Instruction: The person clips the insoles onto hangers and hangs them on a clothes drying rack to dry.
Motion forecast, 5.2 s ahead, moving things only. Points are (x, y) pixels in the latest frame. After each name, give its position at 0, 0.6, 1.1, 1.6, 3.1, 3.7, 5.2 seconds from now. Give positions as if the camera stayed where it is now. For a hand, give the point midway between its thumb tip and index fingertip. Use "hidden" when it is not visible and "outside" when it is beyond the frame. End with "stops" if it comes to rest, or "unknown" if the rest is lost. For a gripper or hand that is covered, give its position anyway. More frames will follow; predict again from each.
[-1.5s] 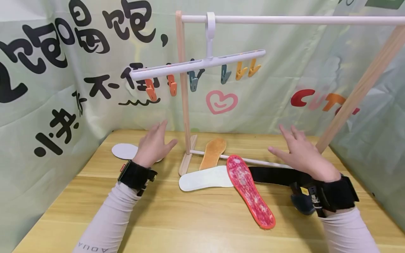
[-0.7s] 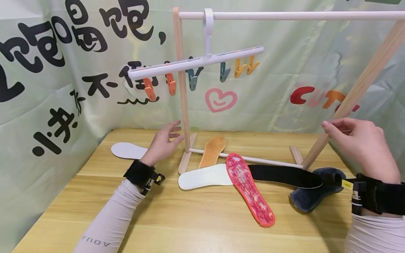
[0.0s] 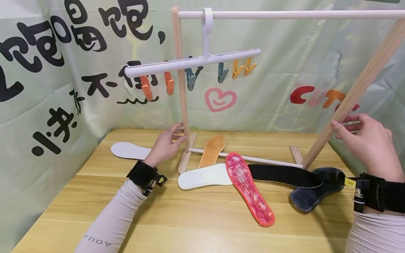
wooden drying rack: (277, 84) (276, 85) (276, 84) (273, 84) (232, 82) stops
white hanger with colored clips: (204, 60) (204, 60) (204, 60) (200, 61) (171, 60) stops
left hand: (188, 130) (188, 127) (191, 129) (188, 130) (166, 132) stops
right hand: (346, 121) (344, 122) (343, 122) (339, 125) (301, 111) stops

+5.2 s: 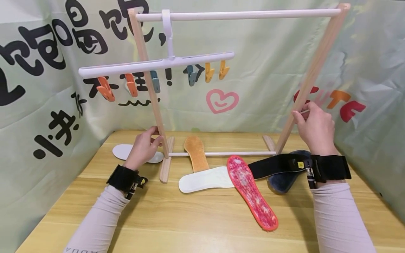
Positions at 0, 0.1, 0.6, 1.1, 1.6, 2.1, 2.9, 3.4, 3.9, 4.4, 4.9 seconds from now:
left hand: (166, 134) (165, 133) (165, 133) (166, 133) (162, 141) (177, 147) (206, 159) (216, 164) (223, 169) (229, 175) (231, 181)
right hand: (302, 112) (302, 112) (298, 116) (296, 118) (296, 122) (289, 127) (271, 139) (264, 147) (259, 158) (257, 164) (255, 168)

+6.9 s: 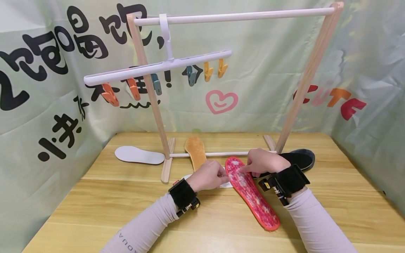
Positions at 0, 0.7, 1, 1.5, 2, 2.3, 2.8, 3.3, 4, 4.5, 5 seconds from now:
red patterned insole: (251, 193) (251, 193) (250, 193) (248, 191) (245, 190) (244, 189) (242, 188) (241, 187) (238, 184) (236, 181) (235, 178)
left hand: (232, 183) (230, 183) (231, 183) (231, 181) (232, 179) (231, 177) (231, 177) (231, 175) (230, 172) (228, 169) (228, 166)
right hand: (249, 175) (249, 175) (249, 174) (250, 173) (250, 172) (249, 172) (248, 171) (246, 169) (245, 166) (244, 165) (244, 163)

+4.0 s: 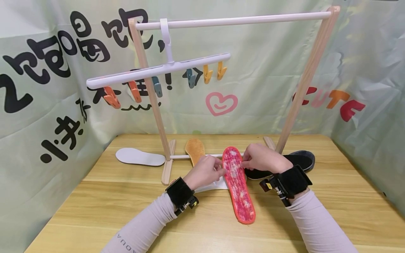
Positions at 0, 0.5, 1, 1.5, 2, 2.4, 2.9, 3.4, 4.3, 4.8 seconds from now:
red patterned insole: (238, 185) (236, 182) (235, 179) (233, 175) (232, 172) (232, 169) (232, 166) (231, 165) (225, 161) (213, 159)
left hand: (230, 173) (228, 170) (228, 167) (226, 158) (224, 155) (224, 153) (225, 155) (225, 154) (219, 150) (208, 149)
right hand: (245, 168) (244, 166) (243, 164) (243, 161) (242, 157) (241, 155) (239, 153) (239, 151) (234, 148) (224, 148)

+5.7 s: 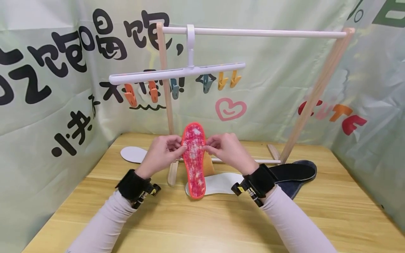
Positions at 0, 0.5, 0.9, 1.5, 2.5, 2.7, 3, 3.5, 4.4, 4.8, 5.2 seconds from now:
red patterned insole: (194, 160) (176, 157) (165, 152) (149, 149) (141, 148) (141, 148) (141, 149) (143, 147) (145, 145) (145, 142) (146, 141)
left hand: (189, 149) (171, 145) (159, 141) (142, 138) (132, 135) (132, 135) (133, 136) (135, 136) (136, 133) (138, 132) (139, 132)
right hand: (206, 150) (189, 139) (177, 128) (152, 116) (131, 93) (128, 91) (125, 90) (129, 90) (133, 89) stops

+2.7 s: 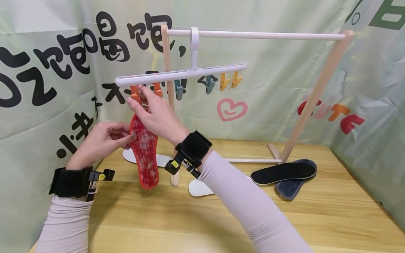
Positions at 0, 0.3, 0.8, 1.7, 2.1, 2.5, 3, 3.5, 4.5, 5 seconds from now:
white hanger with colored clips: (190, 73) (191, 73) (193, 73) (195, 72) (197, 72) (196, 72) (197, 72) (197, 72) (198, 72) (201, 73)
red patterned insole: (145, 149) (145, 150) (147, 148) (149, 146) (149, 143) (150, 142) stops
left hand: (136, 136) (137, 137) (139, 137) (140, 134) (142, 133) (143, 132) (143, 131) (143, 130) stops
right hand: (133, 93) (130, 92) (134, 92) (138, 91) (140, 90) stops

